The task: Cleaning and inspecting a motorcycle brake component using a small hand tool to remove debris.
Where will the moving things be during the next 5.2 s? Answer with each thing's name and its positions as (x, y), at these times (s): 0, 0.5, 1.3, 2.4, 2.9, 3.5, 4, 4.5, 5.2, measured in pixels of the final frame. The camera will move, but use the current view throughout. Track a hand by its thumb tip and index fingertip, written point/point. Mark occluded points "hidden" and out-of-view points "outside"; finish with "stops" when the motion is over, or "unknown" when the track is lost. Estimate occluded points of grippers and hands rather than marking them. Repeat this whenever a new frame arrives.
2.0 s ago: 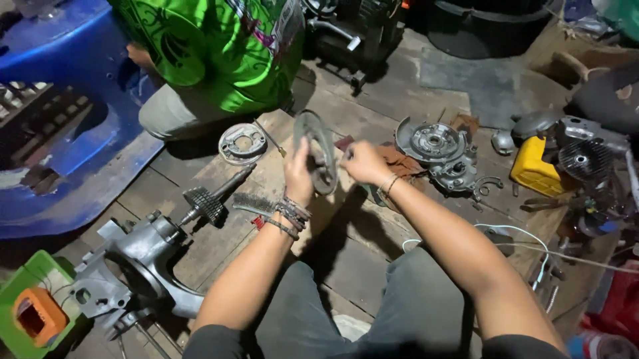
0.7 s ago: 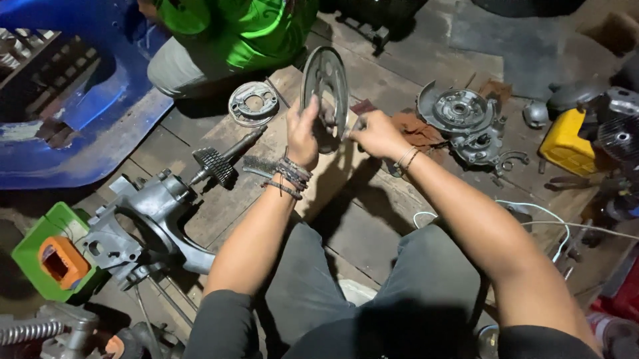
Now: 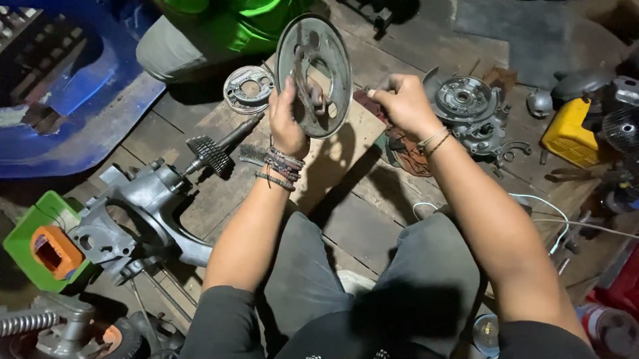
round gray brake backing plate: (313, 76) (315, 76) (313, 77) (328, 80) (328, 82) (330, 85) (333, 85) (338, 89) (339, 88)
small metal scraper tool: (385, 92) (363, 116) (365, 115) (366, 115) (363, 112) (363, 105) (360, 118) (364, 111) (373, 98)
left hand: (302, 86)/(315, 92) (296, 86)/(317, 92) (282, 82)/(316, 89) (320, 90)/(334, 98) (318, 91)/(331, 96) (321, 86)/(333, 92) (321, 92)/(329, 102) (341, 101)/(340, 106) (342, 102)/(347, 109)
right hand: (373, 92)/(376, 98) (351, 123)/(357, 117) (357, 120)/(359, 114) (354, 120)/(364, 126) (356, 125)/(365, 123) (359, 114)/(367, 114) (356, 127)/(366, 126) (360, 120)/(367, 118) (365, 109)/(380, 114)

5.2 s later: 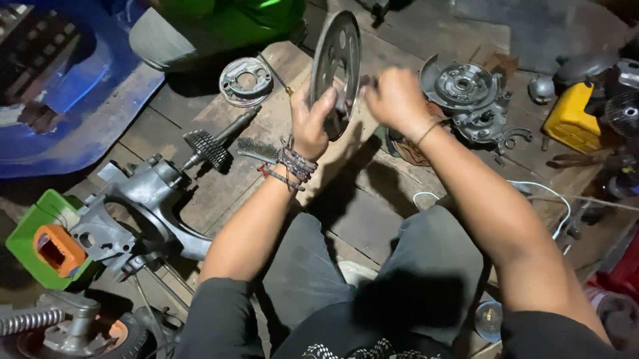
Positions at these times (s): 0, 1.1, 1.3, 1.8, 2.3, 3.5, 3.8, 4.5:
round gray brake backing plate: (335, 75) (305, 61) (308, 63) (310, 64) (332, 73) (330, 70) (308, 64) (318, 69)
small metal scraper tool: (370, 85) (391, 77) (381, 86) (371, 96) (374, 79) (375, 98) (402, 68) (396, 73)
left hand: (338, 89)/(344, 96) (275, 71)/(309, 85) (281, 76)/(302, 63) (292, 71)/(313, 78) (337, 84)/(340, 93) (314, 82)/(328, 85) (278, 71)/(312, 87) (287, 74)/(317, 84)
right hand: (363, 97)/(378, 102) (372, 73)/(383, 86) (362, 86)/(376, 97) (360, 100)/(366, 105) (365, 86)/(379, 86) (361, 108)/(375, 118) (385, 62)/(396, 78) (379, 66)/(388, 77)

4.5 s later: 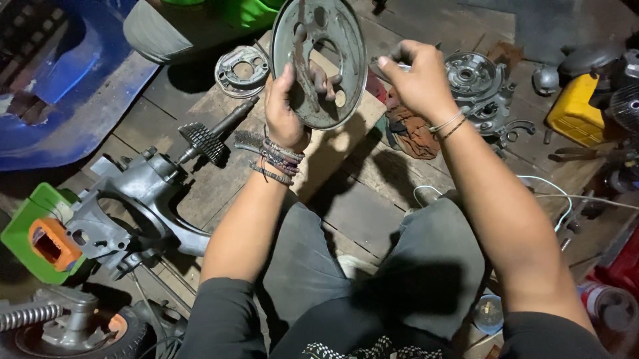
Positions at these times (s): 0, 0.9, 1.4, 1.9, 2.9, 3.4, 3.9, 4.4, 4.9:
round gray brake backing plate: (318, 62) (341, 87) (348, 95) (342, 92) (350, 98) (351, 98) (350, 99) stops
small metal scraper tool: (399, 66) (383, 67) (416, 44) (408, 58) (403, 58) (400, 60) (398, 62) stops
left hand: (286, 67)/(317, 78) (330, 85)/(345, 106) (336, 80)/(346, 103) (320, 71)/(339, 65) (309, 62)/(348, 72) (310, 61)/(347, 70) (313, 61)/(345, 59) (312, 51)/(349, 72) (314, 57)/(347, 68)
right hand: (382, 58)/(391, 70) (376, 70)/(388, 80) (404, 34)/(410, 46) (393, 48)/(406, 65) (387, 50)/(397, 59) (383, 55)/(389, 58) (381, 56)/(390, 61) stops

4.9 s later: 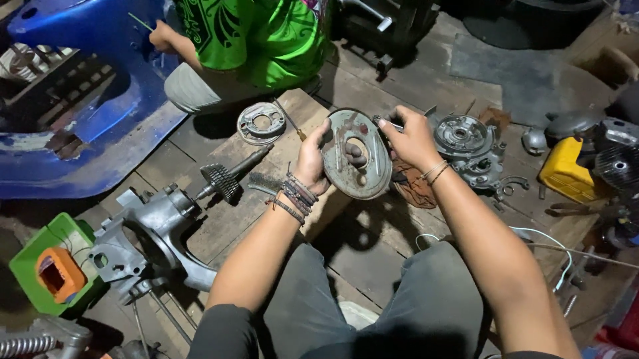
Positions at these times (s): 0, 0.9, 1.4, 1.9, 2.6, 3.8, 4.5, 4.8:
round gray brake backing plate: (354, 154) (354, 152) (354, 153) (360, 163) (352, 152) (359, 134) (339, 118) (331, 115)
small metal scraper tool: (395, 126) (392, 125) (385, 125) (381, 125) (387, 127) (421, 104) (376, 140) (369, 149)
left hand: (328, 116)/(354, 126) (327, 118)/(356, 128) (330, 119)/(354, 136) (349, 133)/(361, 142) (328, 121)/(339, 129) (305, 114)/(335, 118) (282, 113)/(319, 112) (272, 118)/(299, 108)
right hand: (381, 121)/(388, 124) (379, 122)/(387, 126) (378, 125)/(388, 127) (375, 125)/(383, 126) (381, 129)/(390, 126) (409, 95)/(415, 101) (362, 139)/(377, 142) (358, 147)/(376, 145)

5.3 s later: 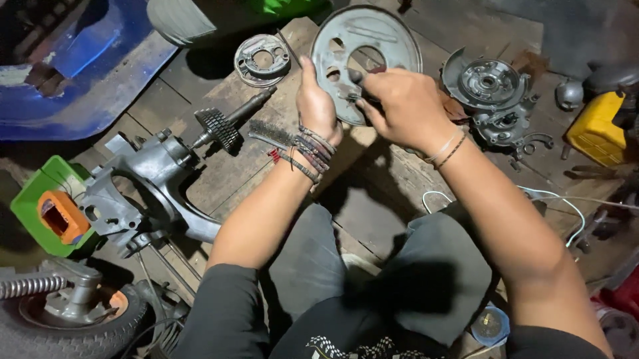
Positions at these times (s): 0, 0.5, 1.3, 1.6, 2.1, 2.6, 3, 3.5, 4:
round gray brake backing plate: (365, 64) (351, 53) (359, 50) (356, 47) (369, 51) (352, 43) (377, 41) (386, 76) (350, 49)
small metal scraper tool: (371, 102) (378, 94) (396, 77) (403, 73) (382, 76) (437, 58) (451, 40) (463, 36) (390, 82)
left hand: (302, 57)/(341, 58) (282, 56)/(321, 43) (286, 59)/(316, 36) (279, 60)/(305, 35) (293, 63)/(331, 46) (271, 59)/(290, 42) (294, 56)/(319, 46) (329, 47)/(359, 63) (287, 45)/(305, 30)
right hand: (362, 103)/(374, 96) (359, 91)/(384, 97) (379, 71)/(402, 83) (383, 68)/(413, 82) (367, 74)/(391, 82) (422, 40)/(430, 60) (433, 27)/(434, 42) (444, 26)/(445, 41) (381, 68)/(400, 84)

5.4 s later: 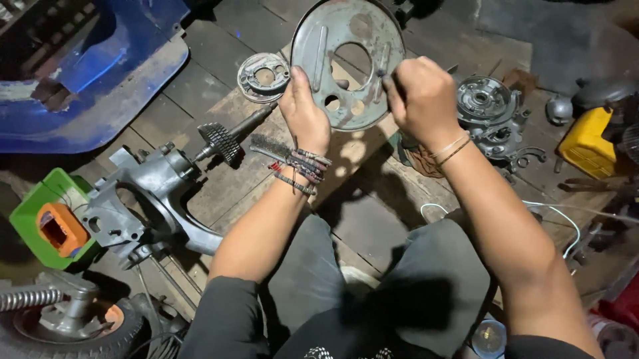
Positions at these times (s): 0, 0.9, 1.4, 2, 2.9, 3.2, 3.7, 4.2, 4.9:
small metal scraper tool: (396, 80) (368, 97) (366, 101) (376, 93) (389, 84) (376, 95) (380, 92) (378, 93) (381, 88)
left hand: (293, 71)/(306, 103) (295, 75)/(305, 65) (291, 84)/(312, 82) (294, 79)/(314, 82) (304, 79)/(324, 84) (301, 80)/(321, 83) (296, 77)/(314, 77) (299, 74)/(317, 76) (296, 68)/(318, 75)
right hand: (389, 75)/(403, 90) (371, 91)/(372, 109) (364, 99)/(372, 107) (367, 93)/(382, 100) (381, 83)/(393, 91) (373, 94)/(382, 101) (374, 96)/(384, 101) (378, 94)/(385, 98) (378, 94)/(388, 94)

